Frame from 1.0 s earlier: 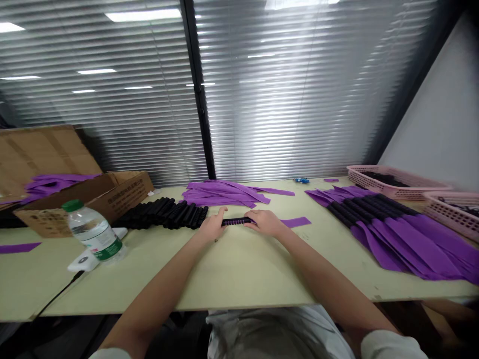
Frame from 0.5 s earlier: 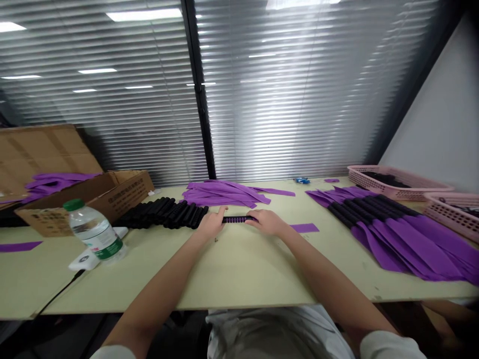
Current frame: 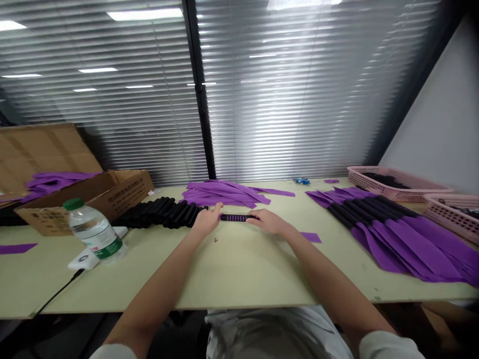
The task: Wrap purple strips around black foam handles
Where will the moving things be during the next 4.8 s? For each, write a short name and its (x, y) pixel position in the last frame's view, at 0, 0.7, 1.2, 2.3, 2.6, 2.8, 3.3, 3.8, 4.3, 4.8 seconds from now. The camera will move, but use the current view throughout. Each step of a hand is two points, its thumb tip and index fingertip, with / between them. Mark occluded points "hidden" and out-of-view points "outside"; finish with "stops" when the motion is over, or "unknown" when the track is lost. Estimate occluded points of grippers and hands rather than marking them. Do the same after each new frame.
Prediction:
black ribbed handle: (237, 217) (243, 213) (247, 211) (237, 214) stops
purple fabric strip: (249, 218) (247, 213) (247, 211) (240, 214) stops
left hand: (219, 214)/(220, 206) (210, 209)/(211, 203) (209, 209)/(209, 202) (230, 220)/(227, 213) (231, 220)/(228, 213) (230, 219)/(228, 214) (230, 220)/(228, 215) (223, 213)/(224, 213) (220, 210)/(220, 216) (220, 212)/(220, 218)
right hand: (247, 219)/(249, 223) (253, 214)/(252, 214) (257, 213)/(256, 209) (251, 212)/(250, 214) (252, 209)/(255, 214) (253, 208)/(255, 216) (246, 217)/(246, 212) (251, 211)/(253, 216) (250, 213)/(250, 214) (250, 215)/(250, 215)

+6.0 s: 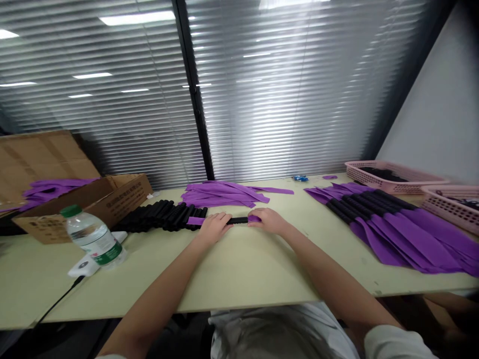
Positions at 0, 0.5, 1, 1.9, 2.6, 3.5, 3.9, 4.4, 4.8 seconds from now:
black ribbed handle: (235, 220) (236, 219) (238, 219) (237, 216) (237, 217) (241, 222) (242, 224) (246, 220) (250, 218)
left hand: (232, 226)/(231, 220) (232, 224)/(223, 221) (232, 225)/(223, 222) (229, 222)/(219, 221) (229, 222)/(219, 221) (232, 228)/(225, 227) (234, 228)/(226, 227) (234, 227)/(229, 224) (233, 225)/(225, 222)
right hand: (248, 224)/(249, 219) (251, 221)/(253, 217) (255, 224)/(258, 218) (256, 220)/(257, 209) (258, 218)/(260, 210) (263, 218)/(263, 213) (252, 230)/(251, 219) (254, 223)/(253, 221) (257, 221)/(255, 218)

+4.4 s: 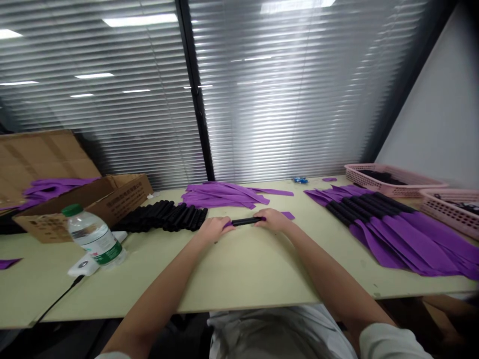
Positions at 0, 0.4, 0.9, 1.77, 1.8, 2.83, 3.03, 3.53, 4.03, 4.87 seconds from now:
black ribbed handle: (246, 221) (250, 219) (253, 206) (242, 222) (242, 222) (231, 217) (232, 220) stops
purple fabric strip: (246, 221) (248, 219) (250, 205) (236, 220) (236, 220) (231, 217) (232, 220) stops
left hand: (234, 228)/(229, 224) (233, 225)/(225, 223) (215, 206)/(202, 194) (209, 203)/(203, 204) (209, 203)/(203, 203) (214, 205)/(213, 199) (214, 204)/(215, 199) (217, 204)/(216, 196) (214, 203)/(214, 196) (205, 199)/(205, 192)
right hand: (254, 225)/(253, 222) (257, 223)/(255, 219) (261, 209)/(258, 208) (251, 220)/(251, 227) (250, 221)/(251, 227) unknown

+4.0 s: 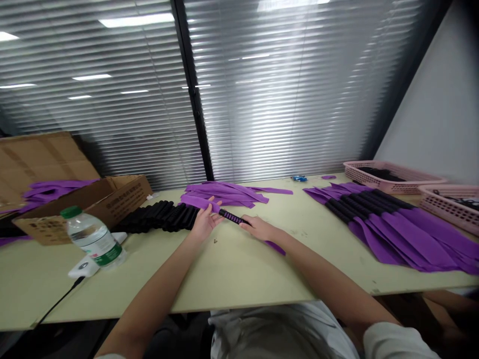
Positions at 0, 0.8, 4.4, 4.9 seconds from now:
left hand: (213, 203)/(213, 196) (204, 199)/(204, 192) (244, 222)/(247, 215) (232, 220)/(229, 212)
right hand: (239, 224)/(242, 227) (248, 210)/(245, 223) unknown

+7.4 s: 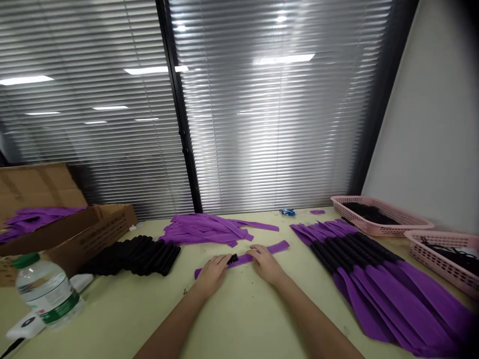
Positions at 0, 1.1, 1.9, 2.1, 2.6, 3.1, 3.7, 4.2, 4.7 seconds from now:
black ribbed handle: (228, 261) (245, 252) (243, 261) (238, 266) (238, 263) (231, 268) (248, 254) (245, 259) (236, 264)
purple fabric strip: (245, 258) (257, 252) (253, 253) stops
left hand: (223, 268)/(233, 256) (236, 276)/(244, 269) (229, 269)/(224, 256) (229, 268)/(222, 256) (223, 265)/(219, 257) (218, 266)/(219, 257) stops
right hand: (258, 260)/(246, 254) (249, 259)/(252, 257) (247, 267)/(247, 261) (241, 271)/(242, 265) (239, 267)/(240, 265) (233, 273)/(234, 272) (249, 258)/(251, 259) (246, 264)/(248, 262) (239, 271)/(240, 269)

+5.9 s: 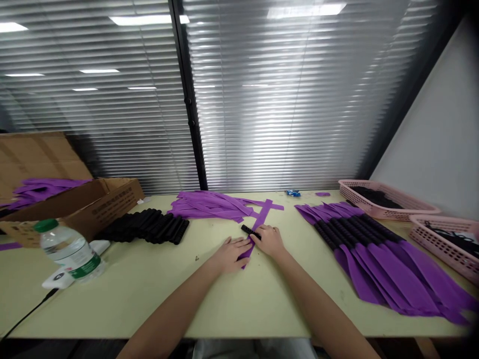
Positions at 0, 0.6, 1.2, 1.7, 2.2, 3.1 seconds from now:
black ribbed handle: (251, 232) (249, 236) (257, 231) (261, 227) (264, 225) (278, 221)
purple fabric strip: (257, 227) (257, 230) (258, 241) (263, 250) (265, 258) (252, 237)
left hand: (249, 260)/(255, 244) (249, 268)/(254, 249) (252, 279)/(253, 269) (262, 313)/(262, 282) unknown
right hand: (252, 234)/(255, 235) (254, 238)/(248, 233) (261, 233)/(257, 228) (265, 230)/(262, 226) (268, 228)/(266, 224) (281, 225)/(280, 221)

